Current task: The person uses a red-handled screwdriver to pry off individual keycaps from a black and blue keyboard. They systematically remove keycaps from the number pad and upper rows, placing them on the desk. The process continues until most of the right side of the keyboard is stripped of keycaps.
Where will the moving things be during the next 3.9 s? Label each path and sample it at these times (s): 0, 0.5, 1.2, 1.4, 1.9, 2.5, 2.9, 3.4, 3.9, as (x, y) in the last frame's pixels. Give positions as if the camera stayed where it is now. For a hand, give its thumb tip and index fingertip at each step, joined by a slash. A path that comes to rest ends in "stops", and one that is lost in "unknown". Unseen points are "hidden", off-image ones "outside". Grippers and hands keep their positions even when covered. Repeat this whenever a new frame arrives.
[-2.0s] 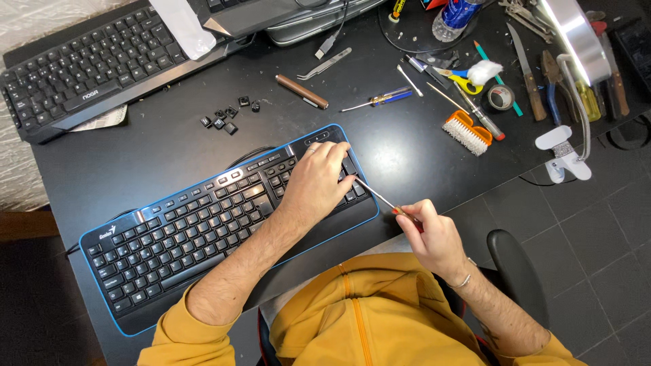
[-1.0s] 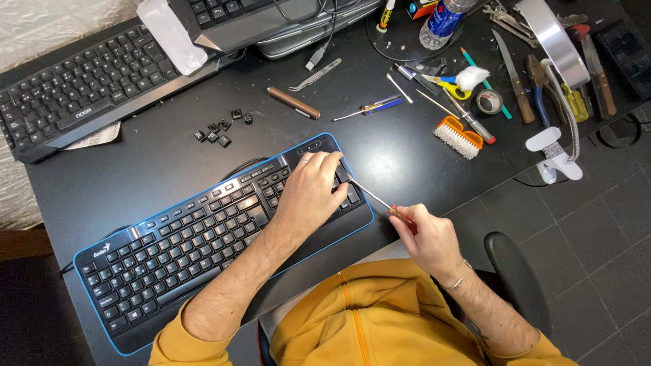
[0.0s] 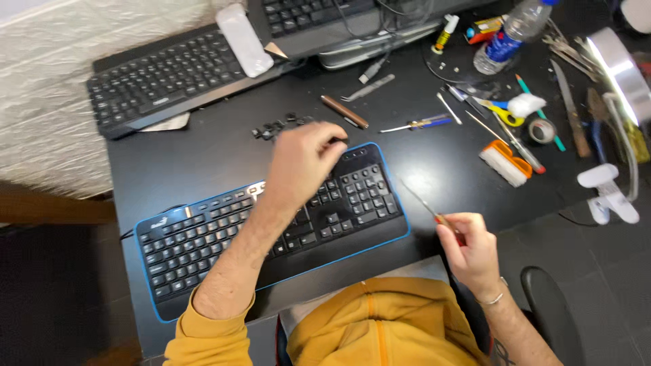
red-handled screwdriver: (435, 216) (433, 195) (436, 196) (441, 193) (430, 221) (418, 213) (416, 215) (412, 224) (410, 226)
long black keycap: (339, 141) (248, 123) (246, 127) stops
left hand: (342, 147)/(347, 139) (243, 127)/(250, 119) (248, 134)/(241, 114) (300, 143)/(301, 124) (371, 196)/(373, 171) (375, 192)/(370, 174) (374, 192)/(371, 176) (370, 187)/(371, 176) (370, 188)/(370, 177)
right hand: (442, 229)/(448, 220) (439, 207)/(446, 198) (441, 208)/(448, 200) (445, 208)/(452, 195) (436, 230)/(444, 222) (424, 220)/(427, 213) (420, 224)/(427, 218) (419, 237)/(427, 231) (416, 240)/(427, 234)

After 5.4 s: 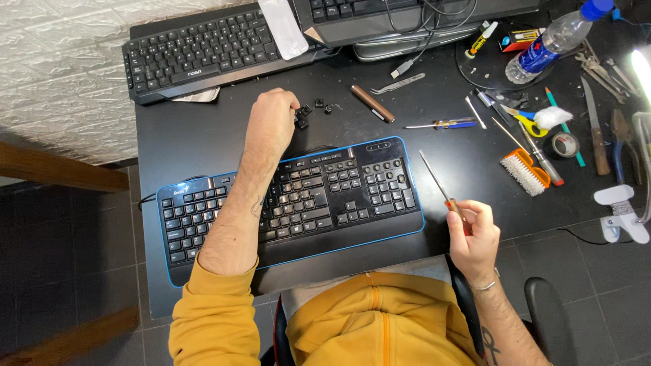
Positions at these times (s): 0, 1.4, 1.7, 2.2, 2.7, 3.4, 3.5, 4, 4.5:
red-handled screwdriver: (448, 199) (427, 216) (425, 218) (416, 228) (415, 228) (421, 225) (424, 225) stops
left hand: (291, 113)/(297, 108) (370, 224)/(388, 188) (377, 190)/(379, 180) (384, 185)/(382, 182) (380, 184)/(387, 177) (382, 182)/(393, 170) (383, 181)/(393, 169) (306, 115)/(312, 117) (304, 117)/(313, 117)
right hand: (454, 214)/(460, 205) (431, 223)/(435, 215) (429, 229)/(438, 223) (420, 242)/(425, 237) (418, 240)/(425, 236) (428, 236)/(430, 229) (431, 235)/(433, 227) (436, 236)/(439, 228) (436, 236)/(439, 229)

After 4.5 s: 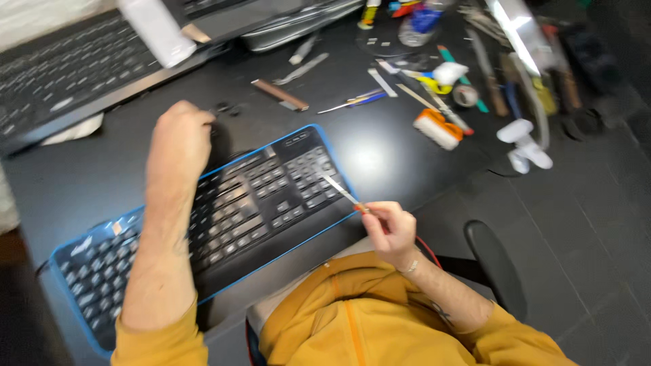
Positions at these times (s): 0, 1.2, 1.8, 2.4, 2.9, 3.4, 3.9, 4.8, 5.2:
red-handled screwdriver: (357, 204) (366, 206) (342, 206) (335, 201) (341, 214) (342, 212) (342, 212) (343, 206) (344, 204)
left hand: (203, 129)/(214, 126) (295, 173)/(298, 162) (296, 186)/(294, 171) (295, 184)/(294, 171) (296, 182)/(294, 171) (297, 184)/(294, 174) (294, 181)/(294, 174) (154, 145)/(169, 142) (152, 152)/(172, 125)
right hand: (368, 215)/(369, 207) (377, 218)/(375, 211) (349, 209)/(346, 207) (341, 207)/(340, 201) (342, 227)/(345, 216) (347, 223)/(350, 213) (347, 224)/(349, 212) (351, 220)/(354, 207) (352, 217)/(354, 206)

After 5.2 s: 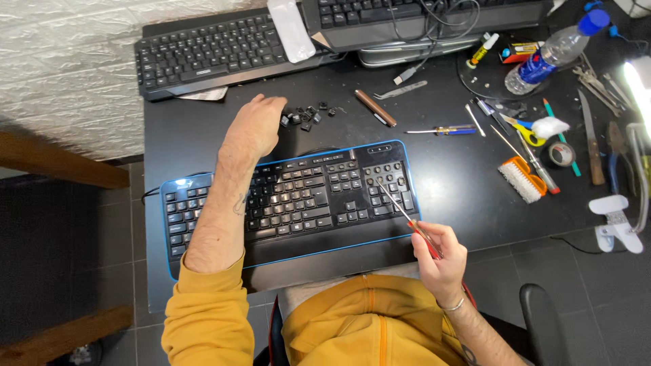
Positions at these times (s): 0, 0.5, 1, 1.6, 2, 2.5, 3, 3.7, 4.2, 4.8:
red-handled screwdriver: (411, 222) (460, 214) (448, 222) (436, 220) (429, 235) (426, 238) (420, 233) (427, 216) (427, 216) (439, 225)
small black keycap: hidden hidden hidden hidden (396, 188) (394, 187) (384, 183) hidden hidden (283, 109)
left hand: (261, 127)/(282, 110) (347, 186)/(360, 159) (377, 230)/(399, 202) (378, 221)/(395, 201) (389, 194)/(404, 173) (392, 194)/(405, 173) (383, 192)/(398, 173) (263, 109)/(276, 97) (273, 111)/(287, 104) (361, 171)/(370, 162)
right hand: (416, 236)/(420, 226) (469, 227)/(473, 219) (456, 229)/(459, 223) (437, 224)/(444, 218) (430, 247)/(440, 244) (429, 249)/(435, 243) (422, 247)/(432, 240) (436, 228)/(443, 226) (430, 225)/(438, 222) (441, 231)/(446, 228)

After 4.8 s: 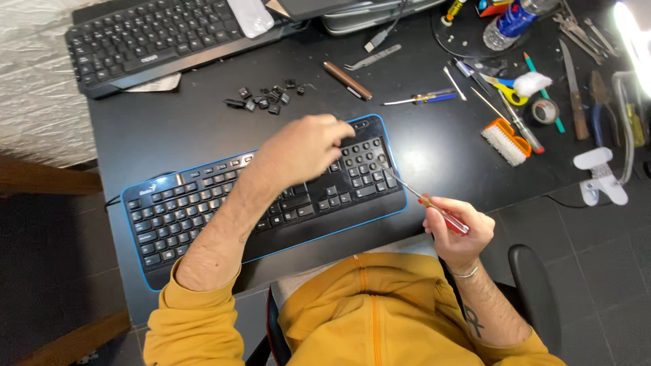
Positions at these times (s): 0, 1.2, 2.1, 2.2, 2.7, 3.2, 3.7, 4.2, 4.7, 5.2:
red-handled screwdriver: (423, 199) (410, 203) (406, 212) (404, 215) (402, 216) (411, 212) (408, 196) (398, 204) (406, 200) (418, 181)
small black keycap: hidden hidden hidden hidden hidden hidden (363, 168) (365, 167) (308, 131) (248, 94)
left hand: (337, 152)/(345, 141) (365, 180)/(367, 161) (363, 178)/(362, 166) (363, 176)/(363, 167) (362, 177)/(362, 167) (364, 177)/(365, 164) (364, 177)/(363, 163) (362, 175)/(364, 165) (358, 162)/(353, 158) (245, 94)/(250, 95)
right hand: (426, 205)/(431, 201) (411, 209)/(417, 203) (410, 225)/(414, 216) (407, 230)/(412, 222) (409, 229)/(415, 224) (414, 221)/(417, 213) (416, 201)/(414, 195) (409, 220)/(401, 208) (416, 213)/(404, 196) (429, 191)/(423, 177)

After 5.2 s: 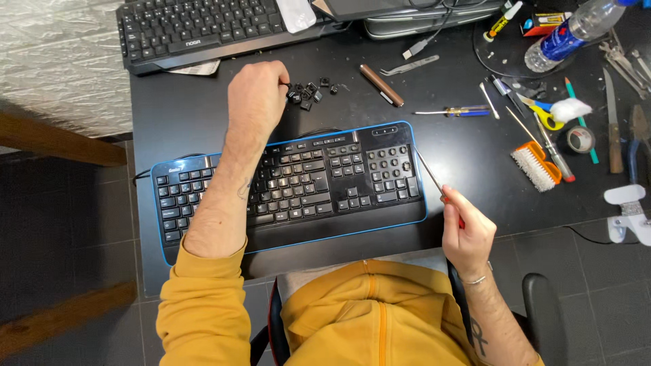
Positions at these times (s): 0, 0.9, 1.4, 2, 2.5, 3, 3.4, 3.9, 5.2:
red-handled screwdriver: (442, 193) (445, 193) (445, 209) (431, 219) (420, 212) (419, 217) (417, 220) (413, 214) (403, 215)
left hand: (281, 86)/(286, 88) (284, 80)/(288, 79) (370, 157)/(375, 153) (376, 188)/(377, 186) (375, 185)/(382, 170) (376, 188)/(378, 172) stops
right hand: (452, 205)/(448, 189) (451, 203)/(445, 187) (453, 221)/(455, 204) (439, 228)/(437, 222) (430, 222)/(425, 215) (424, 229)/(424, 222) (422, 234)/(424, 226) (422, 234)/(415, 218) (413, 241)/(404, 216)

